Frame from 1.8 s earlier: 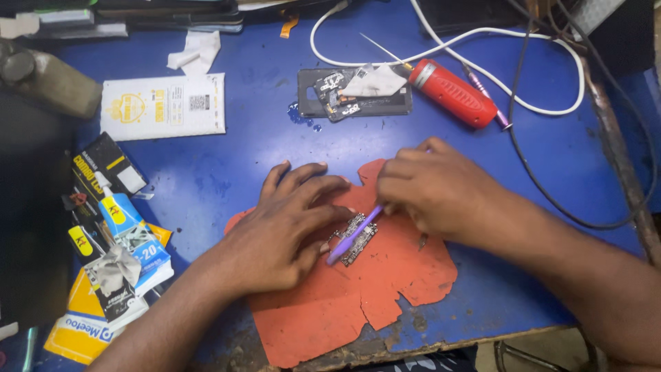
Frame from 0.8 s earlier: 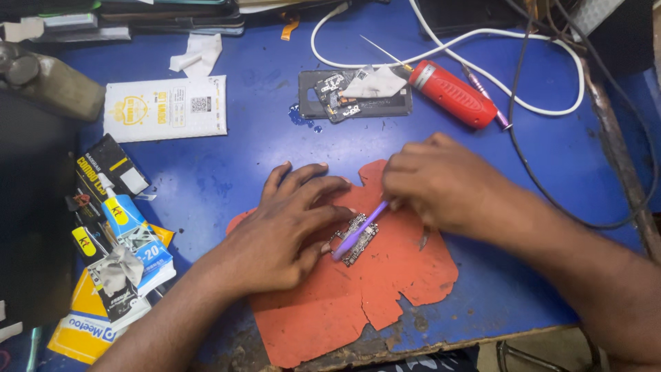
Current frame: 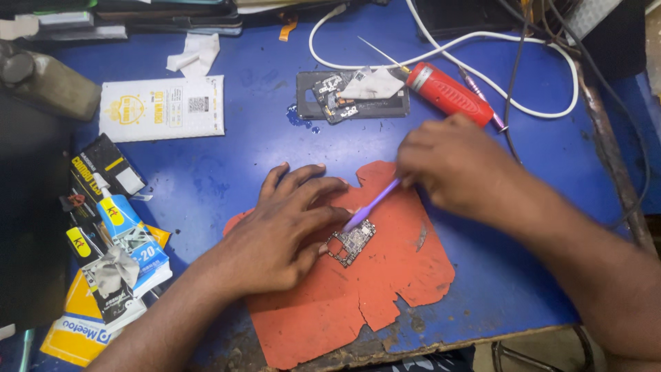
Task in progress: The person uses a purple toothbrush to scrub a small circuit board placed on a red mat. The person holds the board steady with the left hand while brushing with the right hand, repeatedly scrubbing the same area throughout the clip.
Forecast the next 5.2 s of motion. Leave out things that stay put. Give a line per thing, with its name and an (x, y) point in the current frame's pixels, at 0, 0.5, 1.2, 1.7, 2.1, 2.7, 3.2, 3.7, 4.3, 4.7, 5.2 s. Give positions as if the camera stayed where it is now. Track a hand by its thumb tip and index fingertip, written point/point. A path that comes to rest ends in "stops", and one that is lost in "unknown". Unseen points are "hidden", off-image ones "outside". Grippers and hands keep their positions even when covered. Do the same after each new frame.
purple toothbrush: (374, 205) (366, 219) (371, 210) (368, 215) (372, 209) (381, 205) (368, 234) (392, 210) (383, 225) (388, 201) (360, 233)
right hand: (409, 182)/(402, 183) (413, 199)/(400, 196) (405, 188)/(402, 187) (405, 199)/(405, 196) (410, 189)/(404, 188) (407, 186)/(404, 183) (425, 204)/(415, 205) (416, 186)/(408, 184) (420, 200)/(412, 200) (412, 180)/(406, 176) (409, 197)/(401, 199)

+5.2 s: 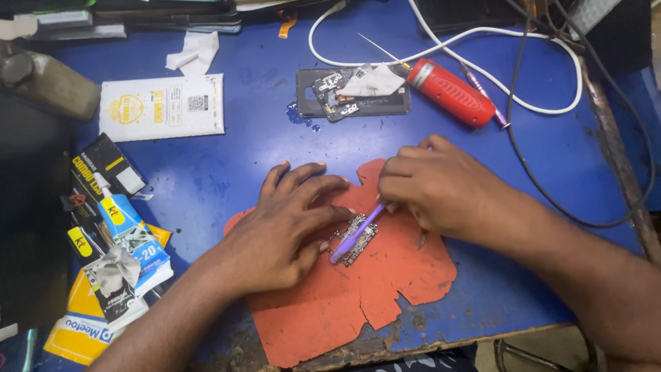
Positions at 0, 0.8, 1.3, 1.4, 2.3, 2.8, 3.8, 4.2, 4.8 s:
purple toothbrush: (360, 230) (383, 197) (362, 223) (378, 202) (364, 225) (375, 211) (395, 183) (397, 165) (367, 220)
left hand: (316, 248)/(348, 216) (315, 249)/(346, 219) (315, 248)/(348, 216) (314, 250)/(347, 218) (315, 248)/(347, 217) (312, 248)/(346, 218) (315, 247)/(346, 217) (354, 276)/(333, 212) (323, 238)/(343, 210)
right hand: (410, 194)/(402, 197) (415, 175)/(408, 173) (416, 190)/(407, 192) (410, 183)/(407, 182) (425, 198)/(408, 199) (418, 188)/(409, 190) (434, 162)/(431, 150) (428, 151)/(429, 135) (415, 188)/(398, 186)

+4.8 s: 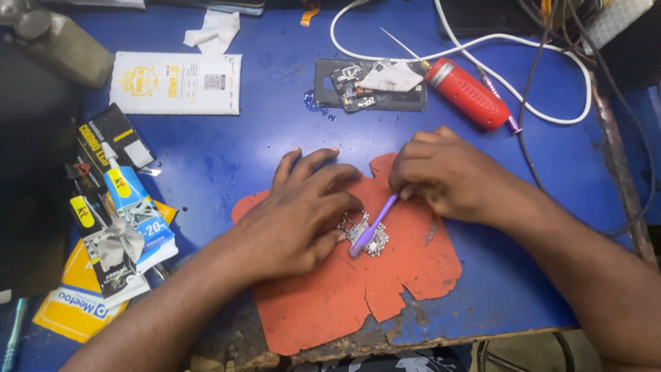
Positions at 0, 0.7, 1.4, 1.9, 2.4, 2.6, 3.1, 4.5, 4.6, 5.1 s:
purple toothbrush: (376, 222) (384, 217) (380, 221) (381, 227) (368, 240) (379, 219) (381, 225) (374, 245) (386, 228) (378, 248)
small circuit board: (364, 234) (366, 248) stops
left hand: (333, 238)/(355, 211) (330, 252)/(354, 227) stops
right hand: (424, 194)/(408, 191) (413, 195)/(408, 195) (417, 206)/(411, 202) (425, 211)/(412, 207) (418, 211)/(410, 211) (422, 200)/(410, 198) (423, 211)/(411, 207) (420, 212)/(412, 211) (427, 210)/(413, 206) (422, 215)/(414, 213)

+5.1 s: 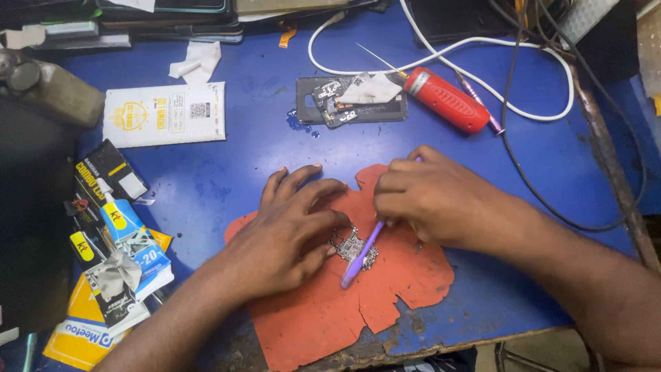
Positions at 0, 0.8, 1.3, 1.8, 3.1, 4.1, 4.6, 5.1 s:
purple toothbrush: (366, 249) (384, 215) (368, 247) (383, 220) (374, 247) (368, 232) (359, 240) (370, 212)
right hand: (408, 213)/(399, 212) (411, 191)/(404, 193) (413, 212)/(403, 213) (416, 198)/(406, 197) (417, 210)/(409, 211) (411, 208)/(400, 204) (406, 207)/(395, 208) (401, 192)/(393, 192)

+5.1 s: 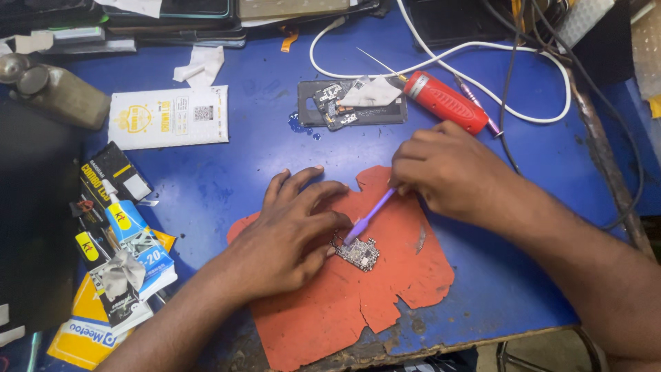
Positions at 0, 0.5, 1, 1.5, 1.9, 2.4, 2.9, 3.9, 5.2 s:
purple toothbrush: (372, 214) (362, 233) (367, 222) (371, 220) (369, 221) (372, 230) (373, 235) (379, 222) (380, 212)
left hand: (320, 254)/(344, 231) (320, 255)/(344, 232) (319, 256)/(345, 229) (318, 256)/(344, 231) (318, 255)/(344, 231) (323, 256)/(335, 232) (334, 266)/(327, 234) (347, 268)/(341, 226) (322, 256)/(332, 242)
right hand: (403, 194)/(395, 194) (407, 205)/(398, 205) (412, 199)/(397, 198) (411, 199)/(396, 201) (412, 201)/(399, 199) (414, 208)/(396, 205) (423, 201)/(411, 201) (435, 192)/(414, 194) (411, 190)/(406, 191)

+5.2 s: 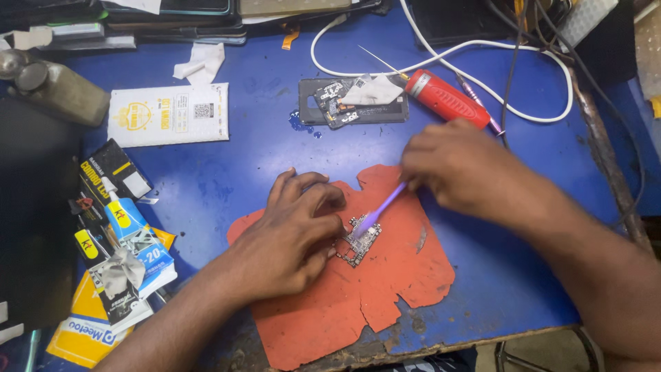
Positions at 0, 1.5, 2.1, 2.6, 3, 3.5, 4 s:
purple toothbrush: (380, 210) (370, 234) (377, 220) (387, 215) (391, 211) (368, 235) (379, 208)
right hand: (412, 188)/(407, 189) (421, 201)/(411, 200) (433, 189)/(414, 193) (411, 193)/(406, 191) (416, 187)/(408, 185) (420, 201)/(405, 201) (413, 182)/(404, 185)

